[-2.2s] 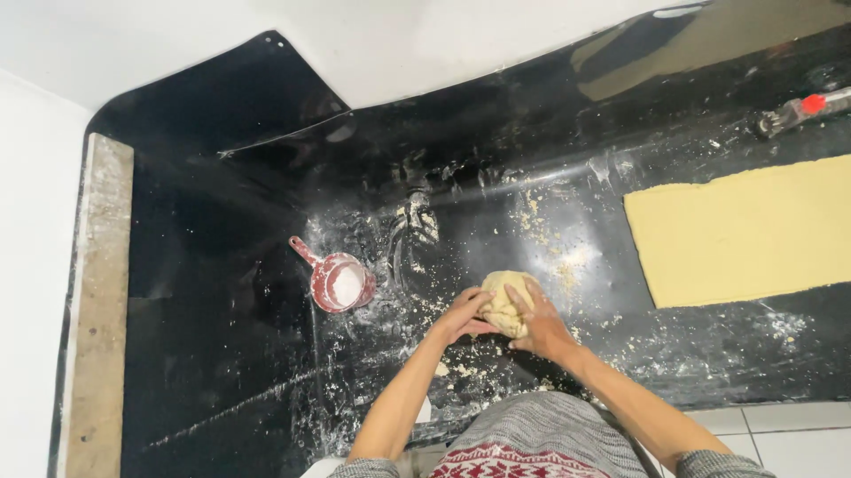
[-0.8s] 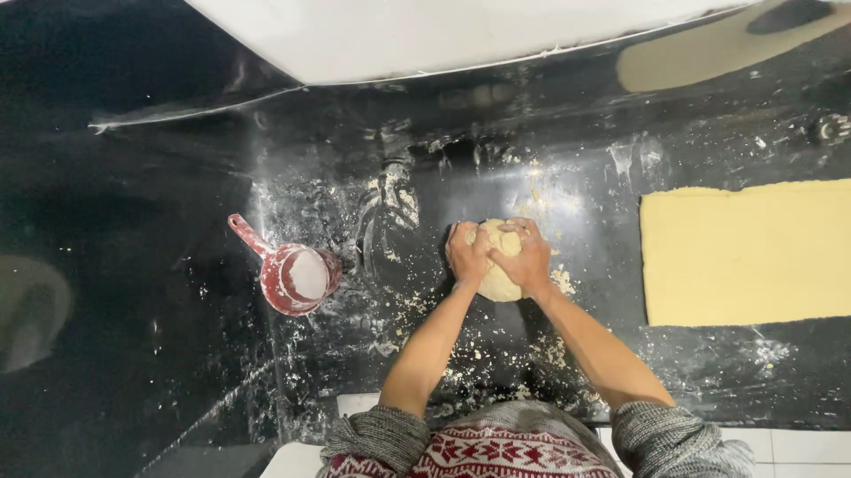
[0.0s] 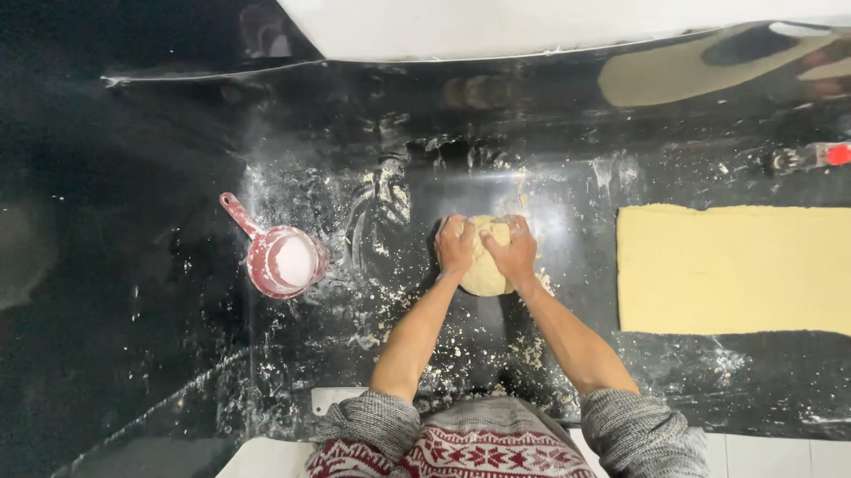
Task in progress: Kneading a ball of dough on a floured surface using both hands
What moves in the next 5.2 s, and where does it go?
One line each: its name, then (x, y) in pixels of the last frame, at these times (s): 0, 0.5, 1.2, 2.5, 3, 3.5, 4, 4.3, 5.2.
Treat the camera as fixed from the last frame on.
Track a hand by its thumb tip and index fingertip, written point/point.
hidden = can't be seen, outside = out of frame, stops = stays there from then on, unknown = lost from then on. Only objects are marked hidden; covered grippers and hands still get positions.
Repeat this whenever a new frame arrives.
ball of pale yellow dough: (484, 255) (491, 301) (478, 322) (472, 305) (491, 341) (489, 315) (489, 311) (473, 291) (498, 294)
left hand: (470, 221)/(467, 220) (474, 275)/(472, 284) (460, 300)/(461, 291) (470, 280)/(469, 279) (471, 311)/(471, 311) (453, 304)/(461, 297) (454, 285)/(456, 293) (441, 271)/(448, 274) (464, 261)/(473, 269)
right hand: (481, 234)/(494, 221) (484, 309)/(500, 275) (470, 309)/(482, 292) (499, 280)/(497, 285) (503, 317)/(512, 308) (507, 290)/(509, 278) (490, 267)/(502, 267) (461, 265)/(476, 252) (525, 264)/(520, 263)

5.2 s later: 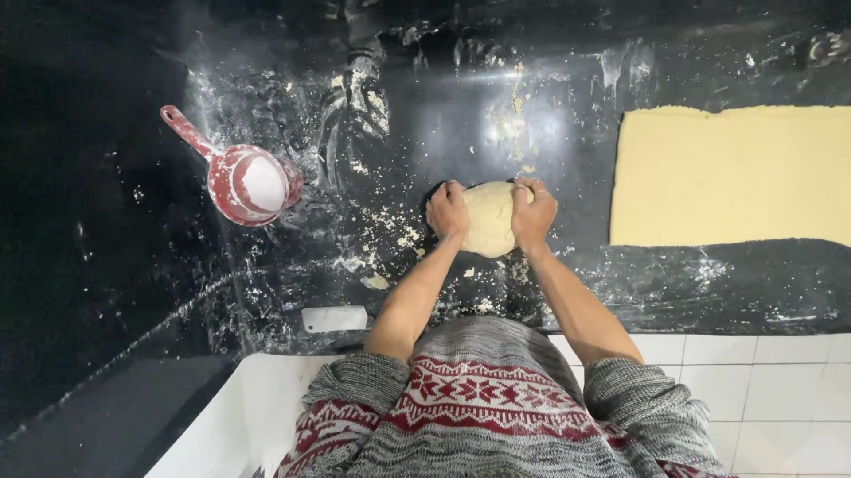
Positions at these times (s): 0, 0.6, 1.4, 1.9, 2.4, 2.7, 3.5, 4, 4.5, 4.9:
ball of pale yellow dough: (489, 218) (489, 211) (473, 218) (472, 198) (469, 203) (462, 235) (453, 206) (451, 207) (460, 254) (450, 245)
left hand: (453, 183)/(462, 191) (455, 178)/(455, 180) (443, 202)/(432, 183) (431, 181)/(435, 181) (420, 184)/(434, 184) (429, 207)/(437, 198) (433, 182)/(441, 169) (439, 170)/(442, 170) (462, 223)/(438, 213) (433, 220)/(423, 210)
right hand: (519, 186)/(513, 184) (517, 167)/(514, 175) (495, 197)/(498, 183) (491, 163)/(489, 164) (472, 177)/(490, 169) (453, 229)/(470, 219) (445, 185)/(451, 168) (439, 180)/(449, 168) (488, 233)/(484, 227) (462, 218)/(468, 211)

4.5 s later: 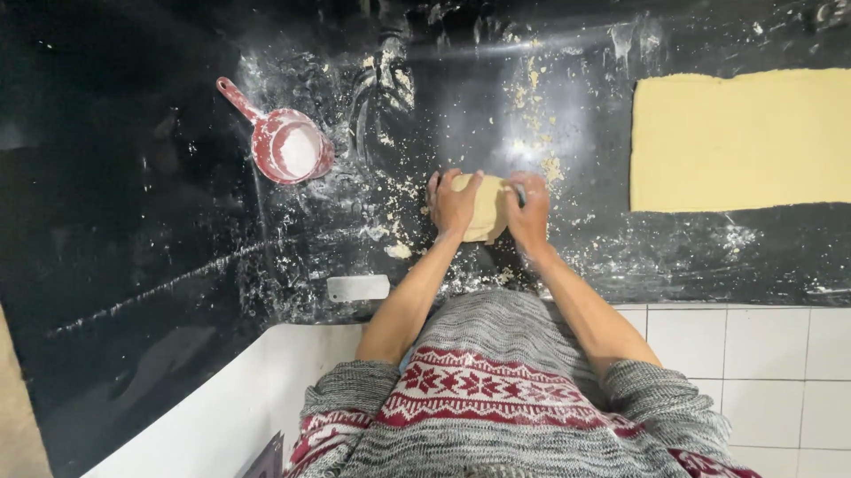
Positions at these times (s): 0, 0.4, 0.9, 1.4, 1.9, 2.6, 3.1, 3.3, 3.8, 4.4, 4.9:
ball of pale yellow dough: (483, 208) (473, 203) (469, 188) (488, 161) (493, 180) (476, 158) (475, 153) (475, 158) (493, 194) (491, 204) (489, 181)
left hand: (484, 174)/(462, 172) (457, 175)/(447, 172) (453, 148)/(443, 159) (474, 125)/(469, 123) (490, 153)/(483, 149) (460, 130)/(465, 135) (451, 113)/(452, 124) (451, 121)/(451, 129) (483, 164)/(469, 164) (479, 193)/(469, 178) (469, 161)/(466, 158)
right hand: (509, 186)/(505, 181) (484, 177)/(489, 173) (483, 149)/(487, 154) (501, 132)/(504, 127) (502, 160)/(507, 159) (489, 126)/(489, 128) (480, 111)/(481, 115) (478, 124)/(482, 125) (493, 198)/(498, 193) (511, 185)/(508, 173) (514, 153)/(508, 148)

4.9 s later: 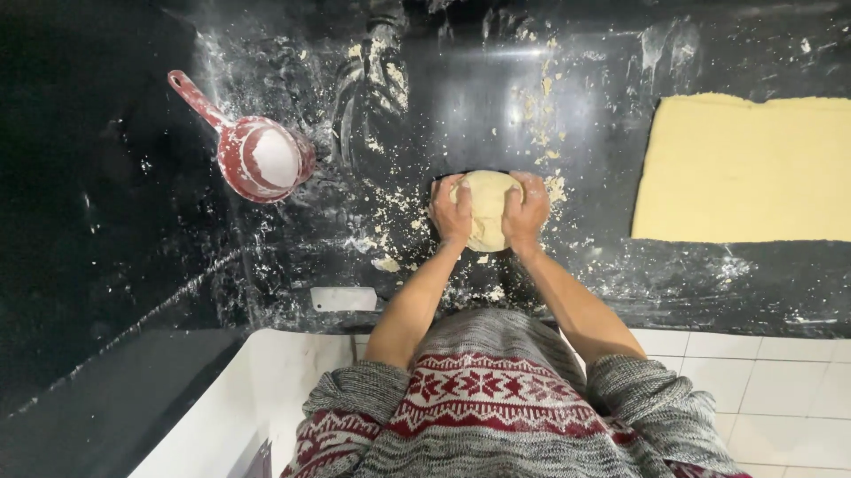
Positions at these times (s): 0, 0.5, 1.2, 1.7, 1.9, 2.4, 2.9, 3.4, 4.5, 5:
ball of pale yellow dough: (488, 210) (488, 196) (489, 227) (490, 213) (489, 205) (489, 199) (502, 217) (493, 229) (488, 179) (485, 173)
left hand: (467, 185)/(463, 178) (471, 154)/(459, 159) (476, 207)/(463, 192) (461, 201)/(458, 176) (464, 188)/(464, 170) (461, 170)/(456, 171) (530, 221)/(509, 202) (497, 218)/(488, 203) (484, 134)/(481, 132) (477, 115)/(474, 118)
right hand: (518, 184)/(511, 175) (509, 151)/(505, 159) (496, 209)/(508, 194) (518, 191)/(512, 182) (519, 181)/(513, 174) (522, 168)/(515, 167) (534, 188)/(516, 179) (510, 213)/(498, 204) (494, 110)/(494, 122) (484, 107)/(485, 131)

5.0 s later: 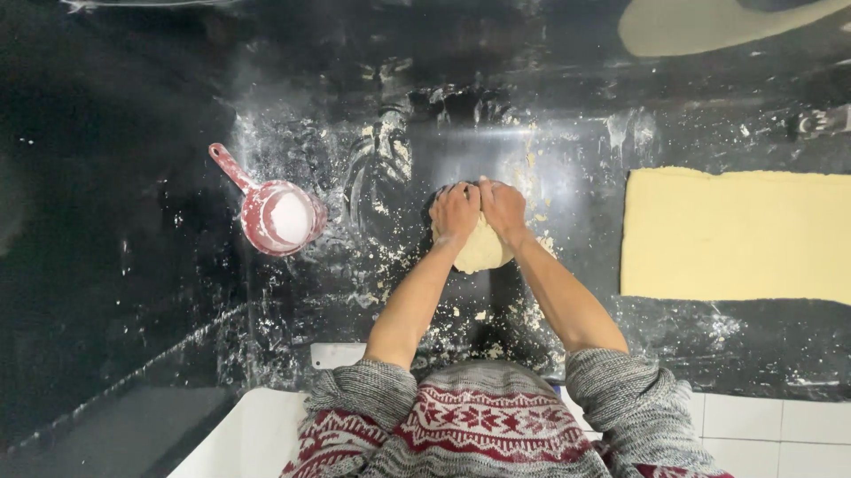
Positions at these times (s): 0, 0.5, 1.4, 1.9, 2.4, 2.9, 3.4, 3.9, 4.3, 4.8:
ball of pale yellow dough: (480, 235) (476, 286) (481, 271) (482, 259) (483, 259) (477, 270) (470, 243) (478, 234) (479, 260) (469, 259)
left hand: (472, 185)/(470, 188) (478, 235)/(471, 248) (468, 247)/(473, 241) (464, 220)/(466, 221) (462, 219)/(463, 219) (437, 237)/(433, 239) (442, 196)/(444, 207) (463, 192)/(459, 196) (476, 269)/(456, 224) (473, 249)/(439, 232)
right hand: (477, 178)/(480, 199) (485, 288)/(485, 266) (496, 246)/(493, 240) (495, 216)/(490, 221) (490, 207)/(494, 216) (460, 228)/(461, 227) (469, 206)/(480, 193) (481, 183)/(484, 183) (509, 218)/(508, 211) (479, 231)/(492, 222)

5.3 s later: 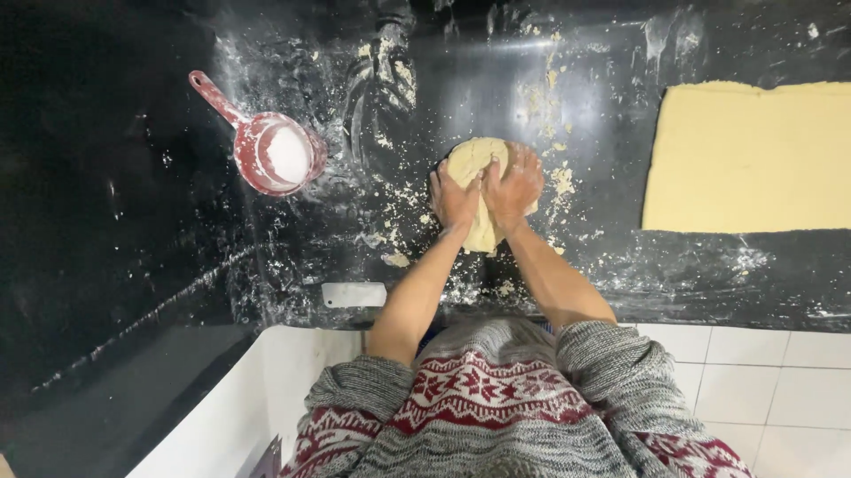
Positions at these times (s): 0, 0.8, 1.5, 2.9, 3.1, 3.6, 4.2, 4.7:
ball of pale yellow dough: (481, 191) (488, 241) (504, 212) (520, 230) (515, 226) (512, 187) (509, 166) (513, 205)
left hand: (481, 176)/(446, 161) (489, 259)/(482, 203) (501, 208)/(494, 170) (511, 267)/(509, 190) (512, 262)/(511, 188) (510, 217)/(505, 158) (523, 186)/(503, 130) (492, 240)/(490, 179)
right hand: (499, 155)/(508, 143) (509, 262)/(508, 204) (513, 220)/(529, 171) (528, 278)/(539, 219) (516, 280)/(526, 196) (518, 216)/(524, 158) (516, 176)/(532, 136) (524, 242)/(539, 195)

